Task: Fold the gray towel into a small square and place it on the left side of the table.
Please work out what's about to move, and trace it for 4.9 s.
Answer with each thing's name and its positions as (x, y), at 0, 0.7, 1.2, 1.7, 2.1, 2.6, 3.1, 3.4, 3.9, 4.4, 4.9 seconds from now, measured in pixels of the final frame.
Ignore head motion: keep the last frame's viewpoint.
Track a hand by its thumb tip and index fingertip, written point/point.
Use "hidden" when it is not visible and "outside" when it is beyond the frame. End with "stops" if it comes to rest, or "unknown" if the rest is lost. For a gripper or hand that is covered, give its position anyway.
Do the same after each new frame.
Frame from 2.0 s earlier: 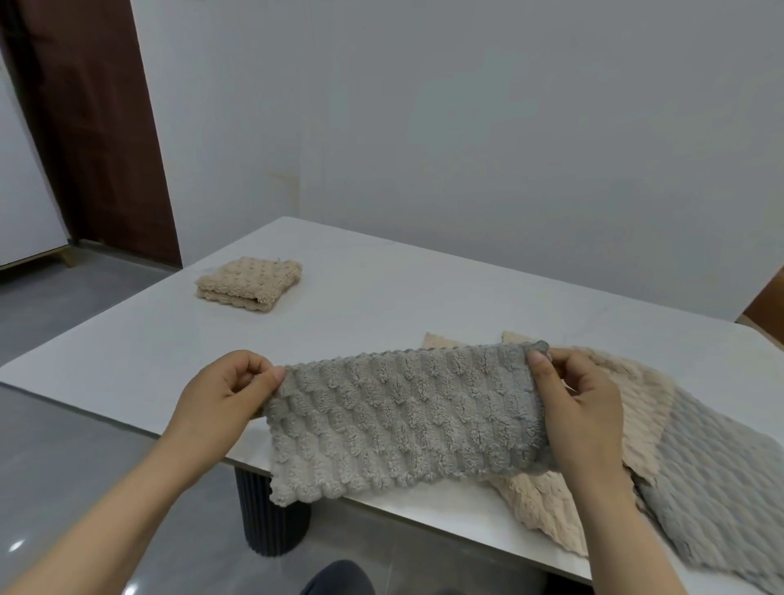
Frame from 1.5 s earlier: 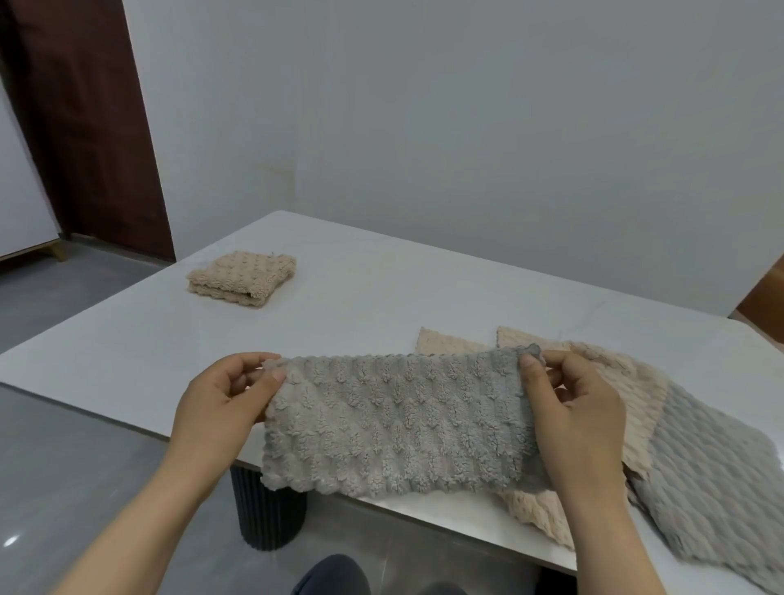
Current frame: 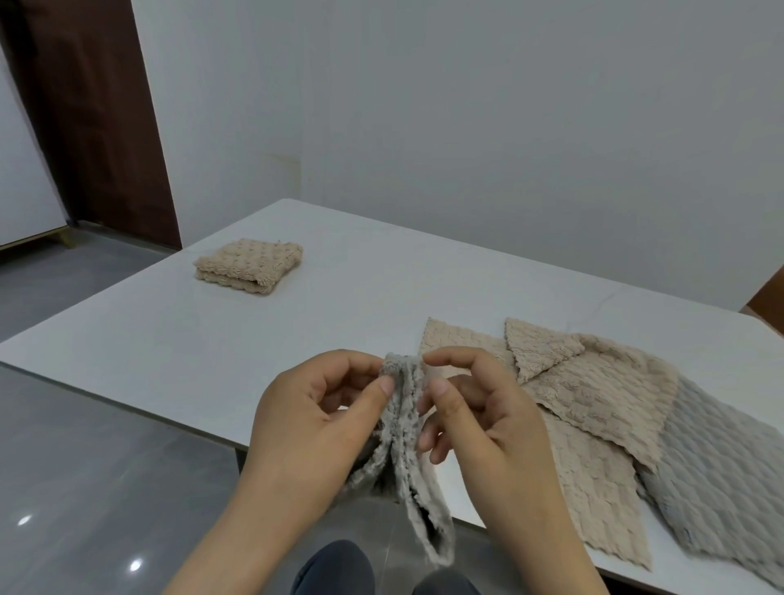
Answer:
gray textured towel: (402, 451) (392, 460) (384, 458) (387, 460) (369, 462) (331, 442) (295, 437) (275, 409) (275, 400) (259, 373) (300, 361)
left hand: (393, 380)/(400, 374) (389, 380)/(389, 377) (386, 377)/(389, 374) (400, 387)/(395, 383) (378, 379)/(373, 392) (318, 355)/(320, 364) (266, 341)/(270, 354) (236, 327)/(244, 334) (255, 366)/(265, 347) (247, 351)/(259, 330) (289, 340)/(294, 327)
right hand: (430, 376)/(419, 363) (415, 391)/(425, 390) (408, 389)/(415, 387) (407, 392)/(414, 390) (405, 398)/(414, 396) (404, 415)/(413, 416) (365, 386)/(386, 393) (317, 410)/(321, 403) (324, 381)/(324, 382) (310, 360)/(322, 357) (348, 349)/(361, 358)

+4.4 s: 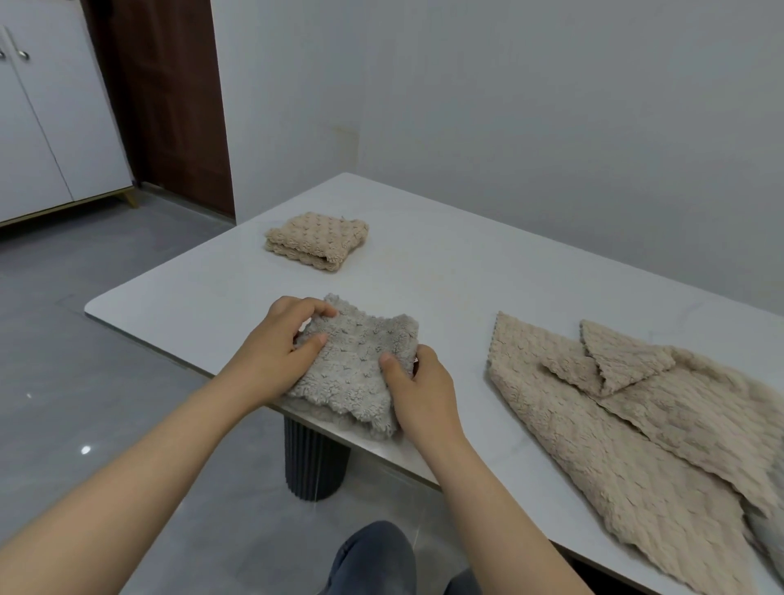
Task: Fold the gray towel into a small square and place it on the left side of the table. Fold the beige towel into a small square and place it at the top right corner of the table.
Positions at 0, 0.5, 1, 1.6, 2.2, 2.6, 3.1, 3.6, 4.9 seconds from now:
gray textured towel: (355, 362) (389, 350) (405, 359) (481, 395) stops
beige textured towel: (686, 405) (686, 405) (686, 405) (686, 405) (695, 395) (697, 387) (695, 390) (712, 439) (603, 377)
left hand: (326, 332)/(338, 312) (364, 324)/(367, 310) (368, 331)/(375, 318) (456, 362)/(466, 355) (573, 404)/(581, 399) (585, 410)/(594, 406) (655, 446)/(636, 386) outside/(722, 367) (616, 216)/(576, 237)
right hand: (388, 348)/(396, 346) (423, 339)/(433, 350) (440, 348)/(468, 337) (592, 411)/(585, 397) (667, 434)/(662, 425) (717, 401)/(724, 417) outside outside outside

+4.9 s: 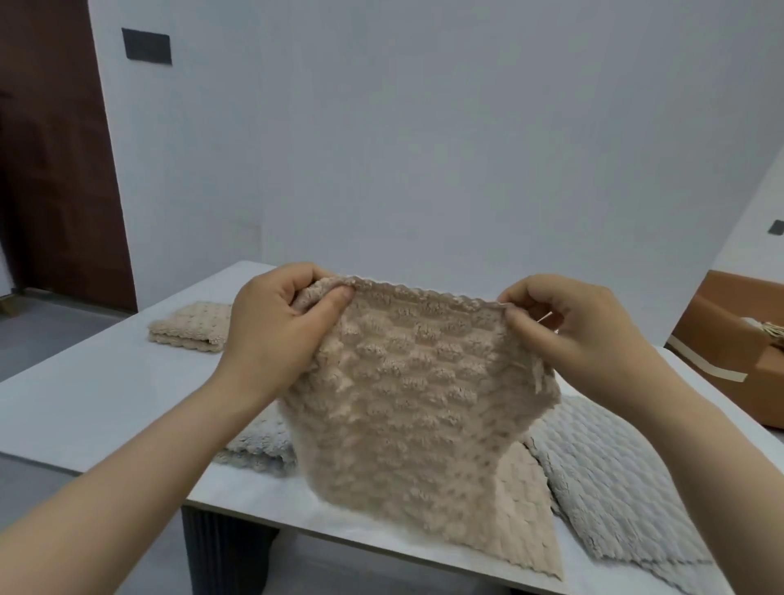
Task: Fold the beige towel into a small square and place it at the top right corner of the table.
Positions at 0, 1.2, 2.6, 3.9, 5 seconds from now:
beige textured towel: (410, 399) (393, 418) (398, 431) (373, 423) (377, 401)
left hand: (349, 285)/(333, 301) (344, 287)/(348, 300) (414, 329)/(421, 324) (364, 297)/(368, 315) (305, 281)/(318, 294)
right hand: (509, 309)/(496, 319) (478, 308)/(470, 310) (425, 319)/(432, 334) (423, 338)/(436, 357) (439, 314)/(444, 318)

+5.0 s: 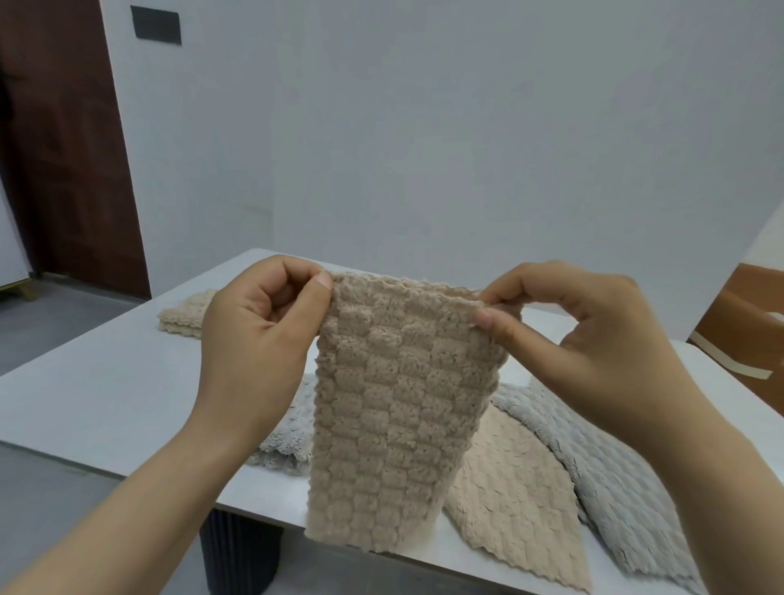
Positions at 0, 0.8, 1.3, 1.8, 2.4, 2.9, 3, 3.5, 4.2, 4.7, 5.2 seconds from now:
beige textured towel: (398, 405) (402, 410) (428, 445) (435, 447) (463, 421) (475, 402) (477, 404) (480, 403) (441, 417) (426, 439) (424, 455)
left hand: (322, 273)/(337, 289) (378, 279)/(388, 297) (452, 332)/(448, 327) (447, 363)/(435, 367) (427, 437)/(407, 445) (407, 473)/(375, 500) (404, 485)/(364, 508) (364, 497)/(342, 508) (294, 395)/(293, 388) (298, 379)/(296, 375) (299, 374)/(291, 380)
right hand: (474, 314)/(480, 318) (462, 328)/(469, 298) (456, 317)/(455, 326) (474, 310)/(477, 321) (500, 296)/(501, 307) (516, 284)/(517, 296) (521, 282)/(524, 296) (544, 285)/(546, 297) (578, 351)/(571, 360) (572, 400)/(562, 402) (567, 402)/(561, 411)

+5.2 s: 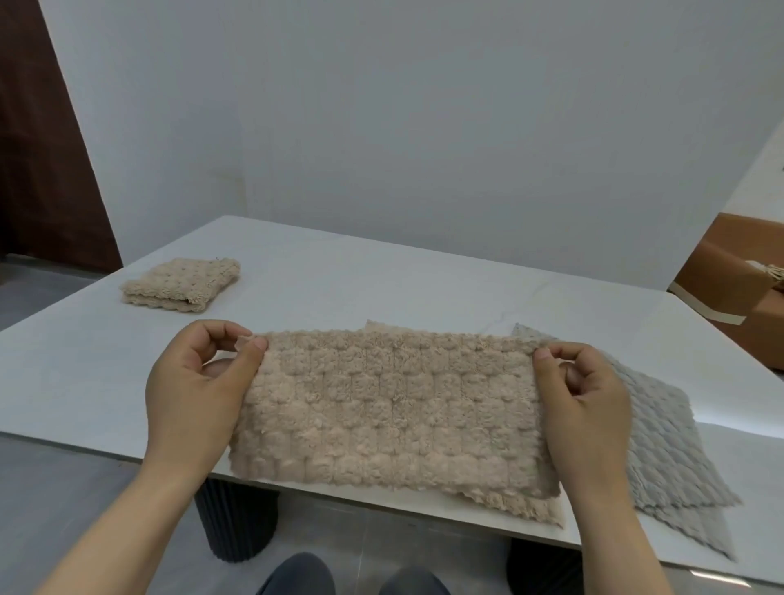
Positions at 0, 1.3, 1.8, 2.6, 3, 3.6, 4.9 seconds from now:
beige textured towel: (394, 409) (383, 446) (369, 460) (367, 471) (379, 476) (375, 476) (368, 440)
left hand: (260, 335)/(251, 341) (373, 375)/(363, 365) (367, 390)/(367, 373) (372, 384)/(378, 382) (381, 391)/(377, 379) (377, 395)/(376, 384) (324, 379)/(342, 358)
right hand: (540, 348)/(533, 357) (395, 377)/(398, 380) (400, 388)/(386, 371) (381, 384)/(383, 387) (384, 382)/(386, 386) (384, 385)/(386, 386) (420, 365)/(433, 363)

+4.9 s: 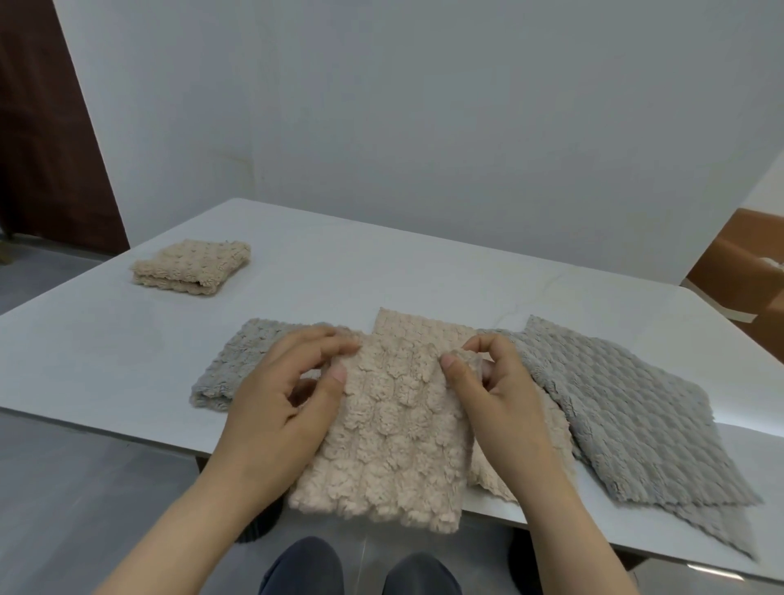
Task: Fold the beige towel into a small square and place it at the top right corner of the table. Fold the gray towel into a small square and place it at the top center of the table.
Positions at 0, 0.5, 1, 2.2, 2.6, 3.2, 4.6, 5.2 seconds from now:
beige textured towel: (392, 429) (395, 410) (426, 411) (534, 361) (563, 311) (574, 284) (585, 272) (585, 272)
left hand: (350, 366)/(367, 345) (352, 370)/(368, 345) (385, 394)/(383, 338) (508, 390)/(506, 322) (554, 319)/(537, 271) (563, 288)/(556, 277) (550, 276)/(548, 267) (555, 316)/(557, 303)
right hand: (445, 354)/(458, 353) (437, 365)/(436, 354) (457, 385)/(464, 346) (565, 344)/(571, 307) (580, 304)/(582, 278) (588, 281)/(591, 267) (605, 269)/(607, 258) (595, 319)/(582, 310)

